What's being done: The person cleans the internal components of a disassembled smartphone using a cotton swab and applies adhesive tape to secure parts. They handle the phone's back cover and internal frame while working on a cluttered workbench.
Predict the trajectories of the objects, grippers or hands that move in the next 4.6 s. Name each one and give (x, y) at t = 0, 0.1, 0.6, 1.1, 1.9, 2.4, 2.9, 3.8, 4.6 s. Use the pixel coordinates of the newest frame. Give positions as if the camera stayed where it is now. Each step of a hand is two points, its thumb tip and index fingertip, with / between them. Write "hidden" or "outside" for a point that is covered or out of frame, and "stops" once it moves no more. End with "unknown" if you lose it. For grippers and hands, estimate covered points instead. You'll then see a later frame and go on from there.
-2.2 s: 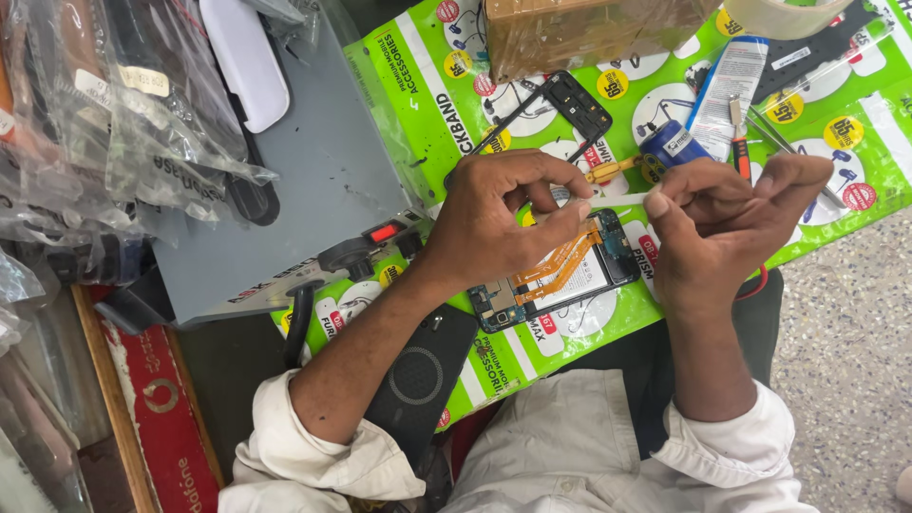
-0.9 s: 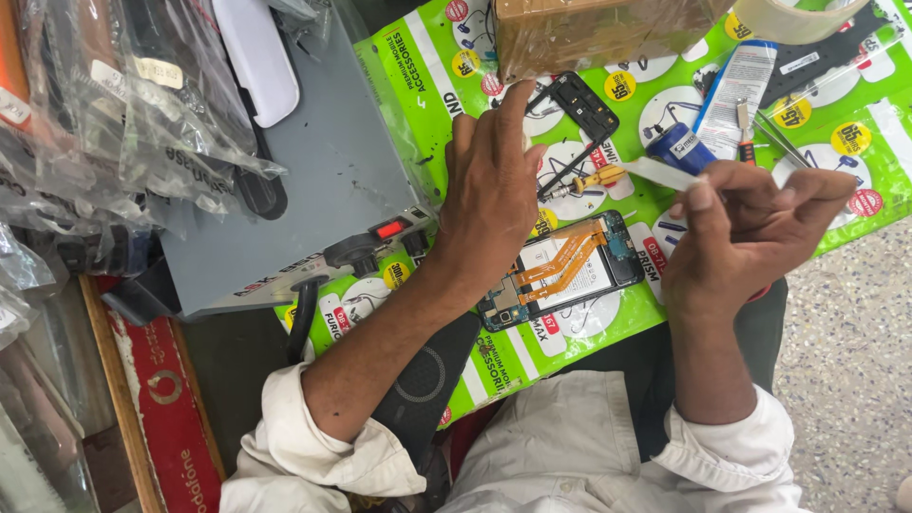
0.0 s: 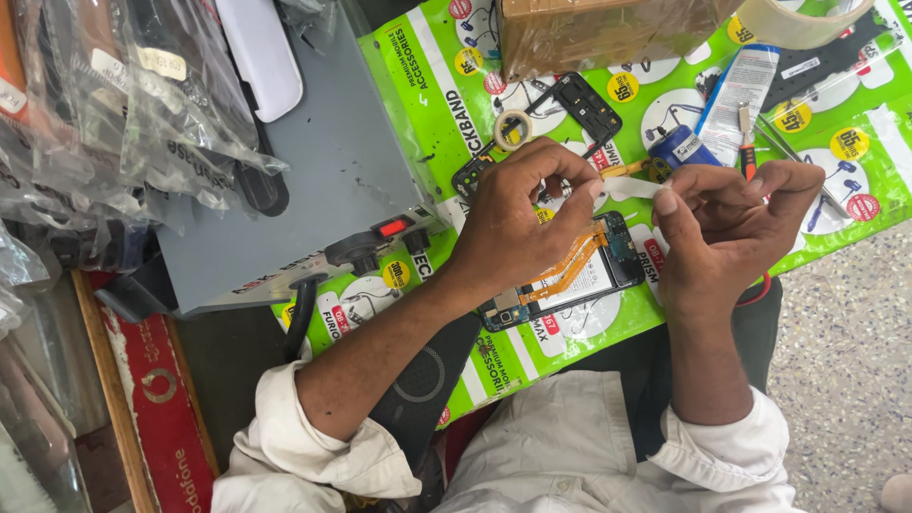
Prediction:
disassembled smartphone: (560, 274) (560, 274) (560, 274) (560, 274) (560, 274) (547, 280) (552, 286) (595, 268) (620, 175)
white tape strip: (630, 188) (627, 190) (624, 229) (627, 236) (689, 96) (602, 133) (583, 195) (640, 192) (765, 162)
left hand: (591, 192)/(586, 187) (588, 194)/(580, 187) (602, 209)/(594, 213) (608, 222)/(603, 219) (553, 150)/(564, 120) (552, 152)/(543, 109) (550, 151)/(539, 105) (543, 133)/(549, 115) (598, 198)/(618, 122)
right hand: (665, 194)/(749, 193) (661, 195)/(752, 195) (633, 238)/(724, 294) (637, 250)/(707, 307) (584, 261)/(641, 194) (573, 320)/(572, 232) (569, 317)/(597, 233) (635, 246)/(694, 217) (738, 213)/(824, 226)

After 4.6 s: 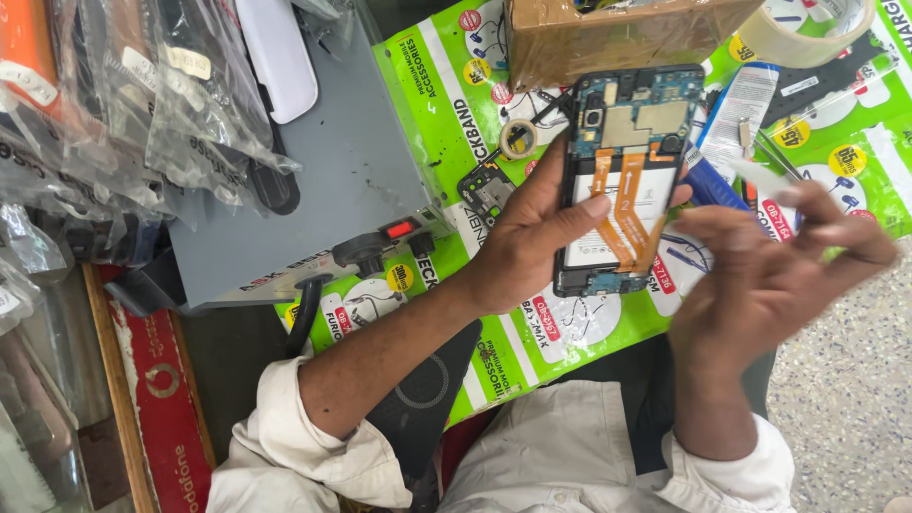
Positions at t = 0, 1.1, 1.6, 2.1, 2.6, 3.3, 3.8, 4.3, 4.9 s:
disassembled smartphone: (624, 182) (660, 243) (652, 240) (659, 245) (660, 245) (667, 238) (664, 228) (677, 237) (684, 238)
white tape strip: (760, 175) (655, 239) (646, 253) (651, 240) (659, 243) (655, 245) (644, 235) (657, 246) (655, 244)
left hand: (602, 205)/(622, 135) (615, 259)/(655, 233) (619, 261)/(653, 229) (626, 261)/(659, 231) (631, 251)/(666, 234) (633, 254)/(666, 235) (628, 242)/(638, 230) (633, 255)/(656, 235) (637, 253)/(654, 241)
right hand: (734, 223)/(816, 236) (684, 249)/(780, 267) (676, 259)/(772, 279) (676, 244)/(777, 263) (678, 249)/(776, 274) (671, 251)/(778, 282) (638, 259)/(731, 304) (671, 256)/(779, 292) (660, 245)/(749, 221)

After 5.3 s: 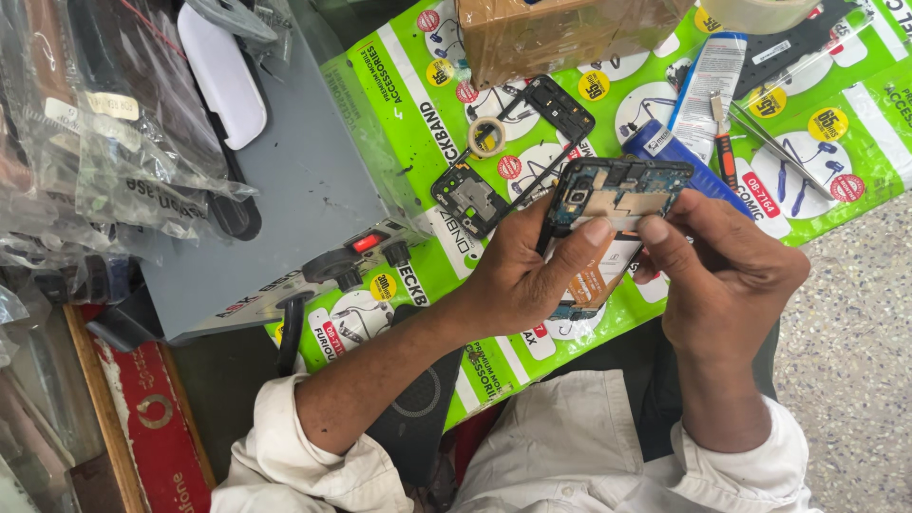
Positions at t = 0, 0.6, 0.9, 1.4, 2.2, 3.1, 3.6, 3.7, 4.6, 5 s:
disassembled smartphone: (613, 235) (606, 242) (612, 249) (603, 254) (600, 246) (604, 240) (561, 176) (599, 203) (540, 273) (540, 273)
small tape roll: (486, 137) (486, 137) (486, 137) (486, 137) (486, 137) (486, 137) (486, 137) (491, 138) (535, 146) (555, 149)
white tape strip: (624, 224) (609, 225) (608, 227) (607, 229) (614, 227) hidden hidden hidden hidden hidden
left hand: (598, 233)/(618, 217) (602, 263)/(622, 207) (605, 273)/(634, 210) (606, 269)/(626, 183) (595, 265)/(612, 173) (609, 266)/(620, 173) (551, 183)/(539, 112) (507, 159)/(482, 89) (485, 186)/(493, 99) (552, 174)/(521, 102)
right hand: (651, 225)/(671, 197) (628, 224)/(653, 203) (603, 232)/(628, 199) (618, 226)/(623, 206) (638, 242)/(640, 219) (611, 227)/(624, 192) (620, 238)/(611, 191) (674, 242)/(661, 195) (625, 250)/(580, 215) (661, 212)/(641, 176)

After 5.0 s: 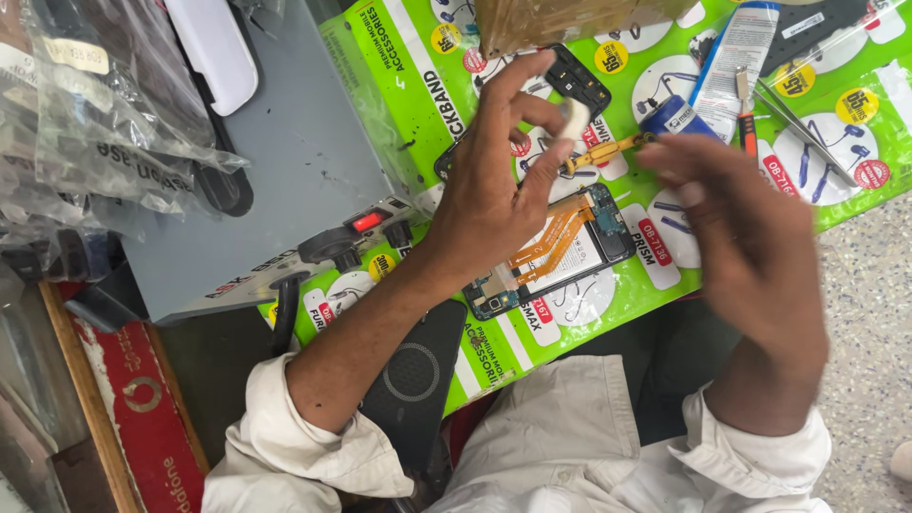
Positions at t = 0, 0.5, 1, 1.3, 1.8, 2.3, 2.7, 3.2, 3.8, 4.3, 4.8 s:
disassembled smartphone: (553, 254) (553, 254) (553, 254) (553, 254) (553, 254) (553, 254) (553, 254) (553, 254) (553, 254) (566, 235) (626, 263)
small tape roll: (573, 121) (629, 178) (624, 182) (595, 173) (559, 190) hidden hidden hidden (523, 143) stops
white tape strip: hidden hidden hidden (637, 183) (624, 180) (634, 223) (806, 134) (744, 138) (747, 140) (758, 148) (676, 217)
left hand: (567, 149)/(538, 68) (618, 216)/(636, 147) (628, 242)/(627, 128) (618, 210)/(619, 138) (593, 197)/(600, 175) (607, 191)/(611, 177) (576, 149)/(575, 125) (550, 152)/(556, 83) (575, 286)/(583, 160) (595, 266)/(566, 151) (633, 253)/(643, 143)
right hand: (683, 192)/(665, 152) (625, 205)/(655, 144) (653, 179)/(671, 172) (659, 180)/(670, 175) (658, 168)/(664, 177) (683, 227)/(696, 225) (849, 178)/(796, 174) (791, 169)/(762, 180) (790, 171)/(766, 181) (806, 172)/(781, 178) (729, 230)/(712, 227)

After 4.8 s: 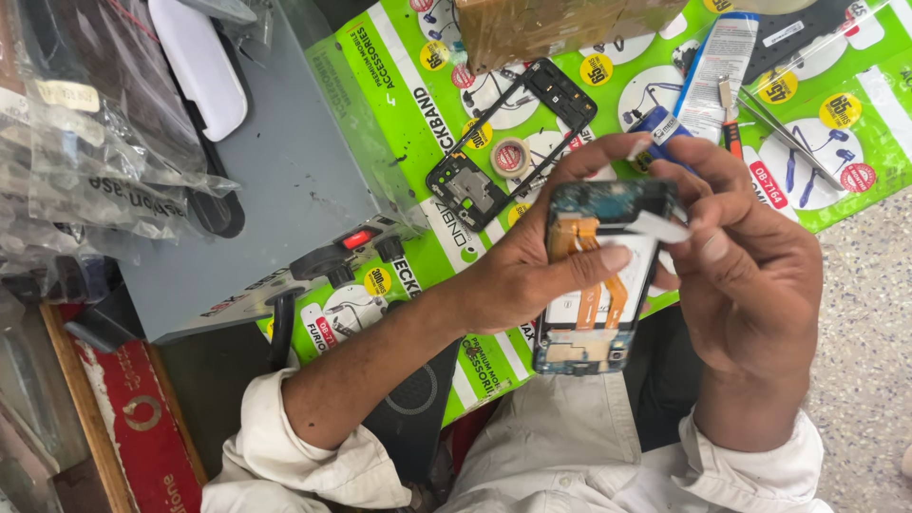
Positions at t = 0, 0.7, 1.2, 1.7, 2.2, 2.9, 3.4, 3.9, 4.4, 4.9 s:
disassembled smartphone: (598, 278) (600, 261) (602, 259) (604, 271) (596, 266) (594, 263) (589, 258) (583, 253) (568, 271) (536, 287)
white tape strip: (658, 227) (606, 263) (597, 275) (593, 278) (589, 281) (571, 275) (565, 268) (568, 263) (572, 253) (544, 215)
left hand: (617, 262)/(623, 155) (640, 292)/(659, 220) (636, 301)/(670, 225) (638, 311)/(667, 244) (637, 309)/(667, 237) (591, 281)/(652, 228) (599, 267)/(644, 223) (605, 258)/(644, 222) (602, 248)/(641, 217) (566, 222)/(618, 165)
right hand: (709, 238)/(693, 236) (619, 282)/(638, 276) (599, 273)/(635, 281) (607, 290)/(652, 293) (604, 280)/(637, 267) (617, 286)/(625, 271) (605, 278)/(626, 259) (611, 265)/(630, 256) (608, 263)/(633, 265) (780, 210)/(782, 201)

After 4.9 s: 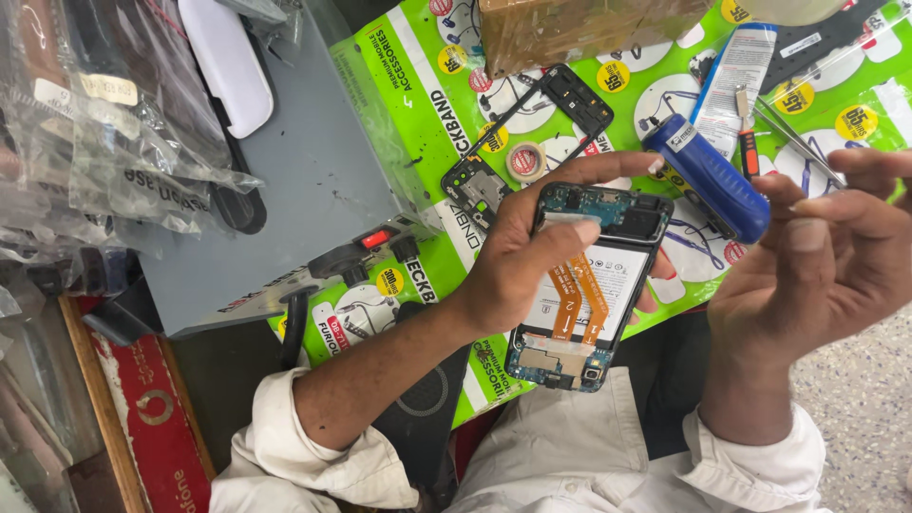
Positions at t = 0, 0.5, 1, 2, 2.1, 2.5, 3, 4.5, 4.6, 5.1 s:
disassembled smartphone: (587, 288) (592, 292) (590, 309) (579, 312) (582, 313) (580, 310) (576, 310) (587, 313) (585, 313) (578, 312)
white tape strip: (567, 219) (600, 237) hidden hidden hidden hidden (599, 262) (611, 274) stops
left hand: (591, 227)/(643, 171) (589, 207)/(635, 162) (587, 207)/(656, 181) (581, 211)/(623, 175) (582, 216)/(626, 176) (579, 201)/(644, 181) (564, 192)/(653, 181) (600, 226)/(653, 193) (600, 224)/(650, 192) (585, 223)/(662, 212)
right hand: (805, 219)/(806, 211) (656, 266)/(714, 170) (610, 267)/(676, 177) (596, 261)/(669, 193) (595, 268)/(665, 193) (607, 259)/(674, 194) (628, 274)/(684, 206) (624, 274)/(686, 228) stops

